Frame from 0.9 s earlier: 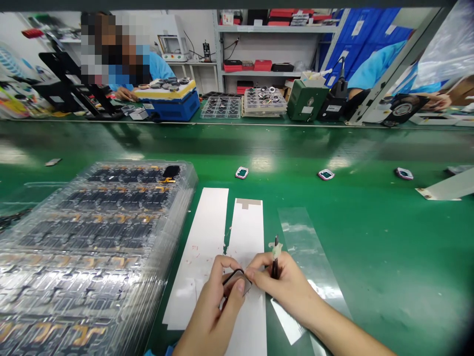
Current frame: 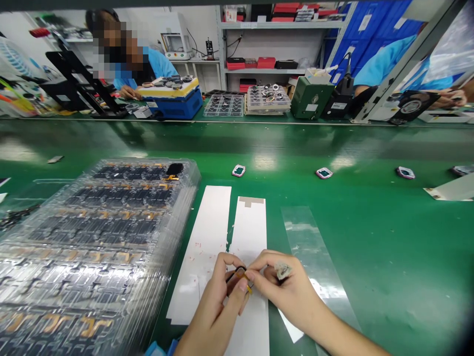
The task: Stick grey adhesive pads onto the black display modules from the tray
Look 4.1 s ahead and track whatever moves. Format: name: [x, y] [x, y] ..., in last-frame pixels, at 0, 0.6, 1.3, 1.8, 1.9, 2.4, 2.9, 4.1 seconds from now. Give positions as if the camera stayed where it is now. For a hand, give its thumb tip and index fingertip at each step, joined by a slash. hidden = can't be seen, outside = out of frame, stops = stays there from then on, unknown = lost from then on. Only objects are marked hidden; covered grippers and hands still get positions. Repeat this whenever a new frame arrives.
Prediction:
black display module: [238, 279] [238, 279] [246, 267] [247, 268] [246, 267] [233, 270] stops
black tweezers with tape wrap: [279, 275] [276, 273] [271, 189] [267, 196] [277, 205] [295, 256] stops
grey adhesive pad: [248, 204] [248, 204] [248, 204] [242, 213] [244, 223] [238, 267] stops
left hand: [243, 269]/[243, 273] [247, 271]/[244, 274] [247, 269]/[257, 260] [251, 272]/[259, 256] [249, 271]/[255, 264] [230, 254]/[232, 260] stops
right hand: [246, 271]/[246, 285] [249, 268]/[251, 282] [252, 191]/[259, 195] [250, 199]/[258, 200] [256, 210]/[264, 210] [266, 255]/[271, 255] [264, 259]/[267, 260] [265, 258]/[268, 259]

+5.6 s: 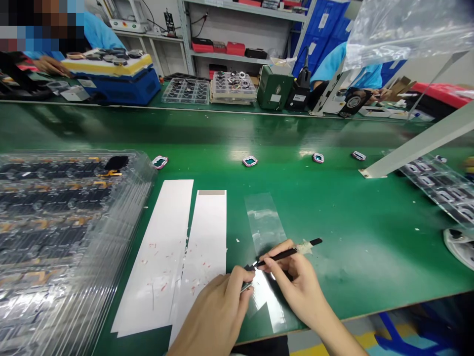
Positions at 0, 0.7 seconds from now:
black tweezers with tape wrap: [287, 253] [308, 251]
right hand: [267, 258]/[267, 262] [284, 253]/[288, 254]

